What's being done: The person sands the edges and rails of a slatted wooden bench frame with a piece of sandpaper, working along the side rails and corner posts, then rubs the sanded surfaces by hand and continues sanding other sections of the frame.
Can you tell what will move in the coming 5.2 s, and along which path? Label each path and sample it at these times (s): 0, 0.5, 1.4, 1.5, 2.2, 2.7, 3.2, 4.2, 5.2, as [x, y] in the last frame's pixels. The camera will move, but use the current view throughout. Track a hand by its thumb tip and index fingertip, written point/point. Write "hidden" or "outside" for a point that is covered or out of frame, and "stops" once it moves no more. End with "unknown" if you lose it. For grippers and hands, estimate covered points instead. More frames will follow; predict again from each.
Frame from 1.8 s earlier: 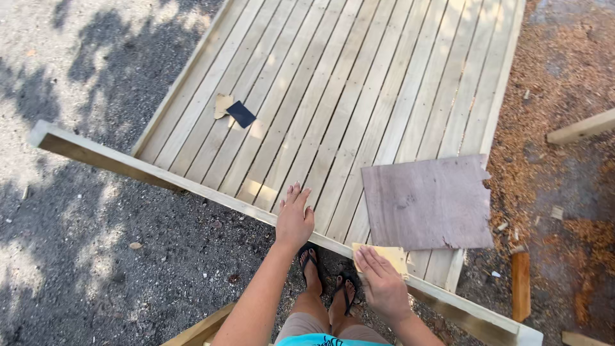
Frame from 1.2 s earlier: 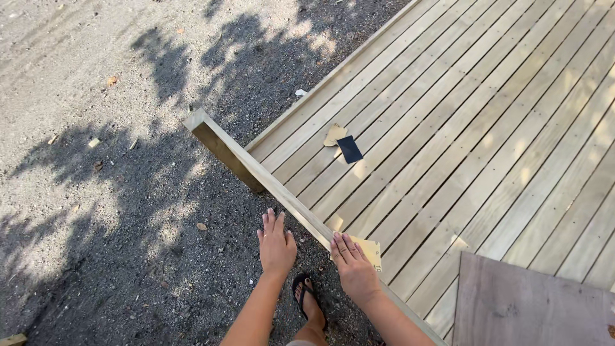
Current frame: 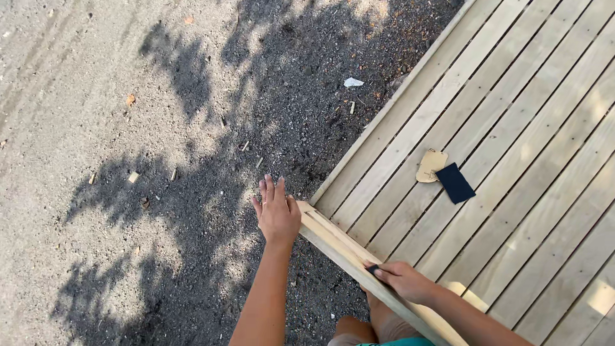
folded sandpaper sheet, black with tan backing: [374, 270] [300, 226] [393, 302] [339, 258] [318, 252] [400, 304] [347, 263] outside [335, 327]
left hand: [288, 196]/[279, 178] [284, 208]/[282, 188] [291, 213]/[291, 194] [291, 214]/[292, 194] [289, 226]/[290, 205] [310, 195]/[310, 173] [312, 206]/[315, 184] [398, 322]/[411, 305] [350, 299]/[368, 300]
right hand: [370, 271]/[361, 277] [300, 228]/[293, 222] [390, 301]/[378, 292] [339, 261]/[330, 251] [315, 262]/[307, 253] [386, 297]/[396, 310] [343, 260]/[344, 265] outside [352, 326]/[352, 310]

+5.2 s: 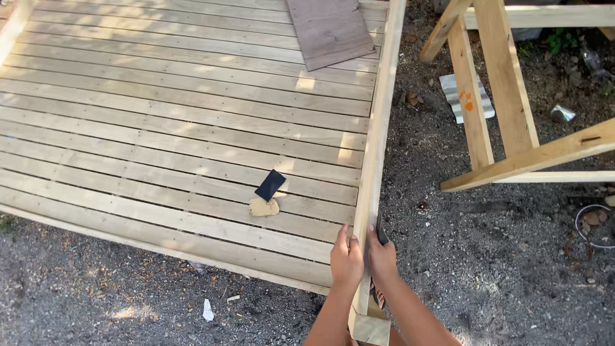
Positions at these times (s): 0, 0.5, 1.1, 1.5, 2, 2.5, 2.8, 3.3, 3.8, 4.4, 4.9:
folded sandpaper sheet, black with tan backing: [381, 235] [373, 227] [361, 248] [363, 237] [359, 242] [361, 236] [345, 310] [347, 308] [347, 300] [351, 266] [356, 248]
left hand: [352, 234]/[347, 220] [345, 224]/[345, 220] [363, 206]/[358, 203] [359, 214]/[351, 208] [353, 219]/[341, 213] [353, 216]/[343, 212] stops
right hand: [370, 223]/[363, 227] [370, 227]/[368, 227] [361, 252]/[359, 239] [361, 240]/[358, 238] [359, 242]/[357, 233] [360, 238]/[346, 249] [346, 308]/[328, 306] [346, 308]/[331, 318] [346, 300]/[332, 310] [350, 270]/[332, 278] [354, 253]/[342, 262]

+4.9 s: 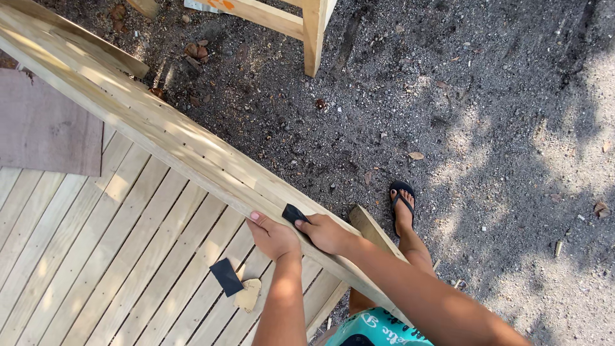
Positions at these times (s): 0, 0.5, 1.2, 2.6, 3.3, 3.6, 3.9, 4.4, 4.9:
folded sandpaper sheet, black with tan backing: [295, 216] [309, 219] [363, 249] [392, 239] [357, 226] [292, 208] [311, 224] [290, 210] [287, 206]
left hand: [251, 213]/[251, 208] [254, 211]/[252, 208] [261, 205]/[254, 200] [303, 206]/[294, 204] [279, 214]/[276, 215] [277, 223]/[284, 222] [280, 230]/[288, 229] [289, 235]/[299, 232] [289, 235]/[296, 229]
right hand: [296, 225]/[303, 236] [319, 232]/[328, 241] [380, 266]/[393, 277] [387, 246]/[392, 241] [351, 236]/[362, 231] [289, 213]/[300, 226] [306, 229]/[317, 236] [287, 212]/[299, 222] [282, 209]/[297, 219]

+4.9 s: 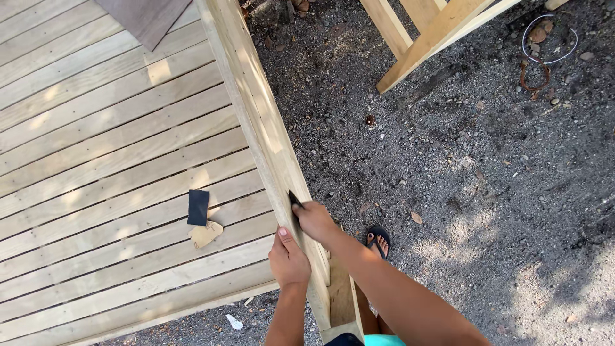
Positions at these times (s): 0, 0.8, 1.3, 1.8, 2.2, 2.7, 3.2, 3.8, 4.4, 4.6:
folded sandpaper sheet, black with tan backing: [295, 201] [299, 246] [303, 242] [301, 239] [281, 180] [280, 158] [317, 206] [368, 186] [519, 172] [593, 142]
left hand: [282, 227]/[288, 223] [277, 229]/[290, 233] [280, 227]/[294, 230] [280, 227]/[295, 231] [281, 228]/[293, 235] [285, 217]/[284, 207] [279, 186]/[260, 179] [350, 167]/[352, 165] [489, 147]/[487, 153] [547, 121]/[551, 121]
right hand: [290, 201]/[295, 216] [298, 250]/[289, 229] [298, 241]/[289, 231] [294, 241]/[287, 224] [279, 183]/[274, 191] [274, 156]/[277, 179] [328, 194]/[320, 204] [388, 189]/[374, 172] [560, 205]/[550, 148] outside

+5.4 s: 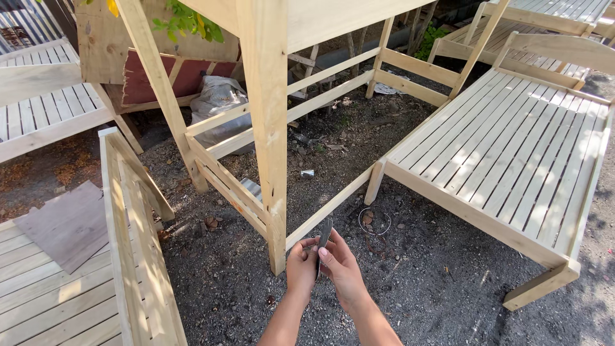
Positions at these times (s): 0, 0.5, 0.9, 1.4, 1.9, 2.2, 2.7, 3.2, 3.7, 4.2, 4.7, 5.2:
folded sandpaper sheet, black with tan backing: [323, 246] [259, 234] [204, 284] [151, 299] [139, 281] outside outside outside outside outside outside outside
left hand: [315, 246]/[318, 240] [241, 237]/[248, 236] [123, 308]/[120, 301] [129, 327]/[138, 324] [135, 345]/[144, 342] outside outside stops
right hand: [321, 249]/[326, 228] [266, 225]/[260, 220] [208, 261]/[190, 280] [149, 286]/[153, 285] [136, 283]/[131, 297] outside outside outside outside outside/[144, 340] outside/[157, 339] outside/[143, 342]

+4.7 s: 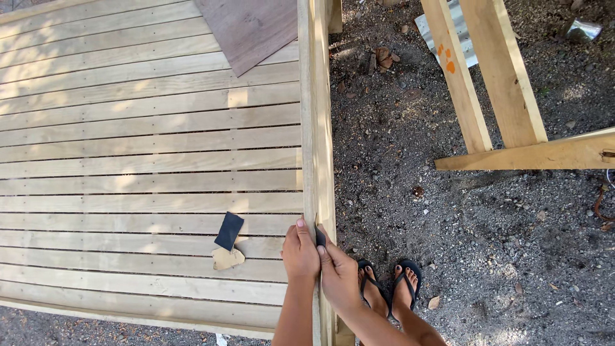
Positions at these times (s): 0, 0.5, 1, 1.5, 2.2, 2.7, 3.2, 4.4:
folded sandpaper sheet, black with tan backing: [320, 237] [317, 239] [318, 235] [323, 298] [320, 231] [318, 188] [324, 186] [314, 75]
left hand: [298, 220]/[305, 221] [300, 224]/[307, 218] [298, 224]/[306, 224] [299, 224]/[306, 219] [301, 227]/[309, 219] [307, 234]/[313, 220] [303, 198]/[291, 181] [301, 139]/[300, 143]
right hand: [324, 241]/[323, 222] [314, 241]/[310, 223] [315, 234]/[315, 212] [319, 289]/[318, 266] [319, 233]/[316, 213] [318, 195]/[318, 172] [321, 181]/[323, 166] [311, 73]/[309, 66]

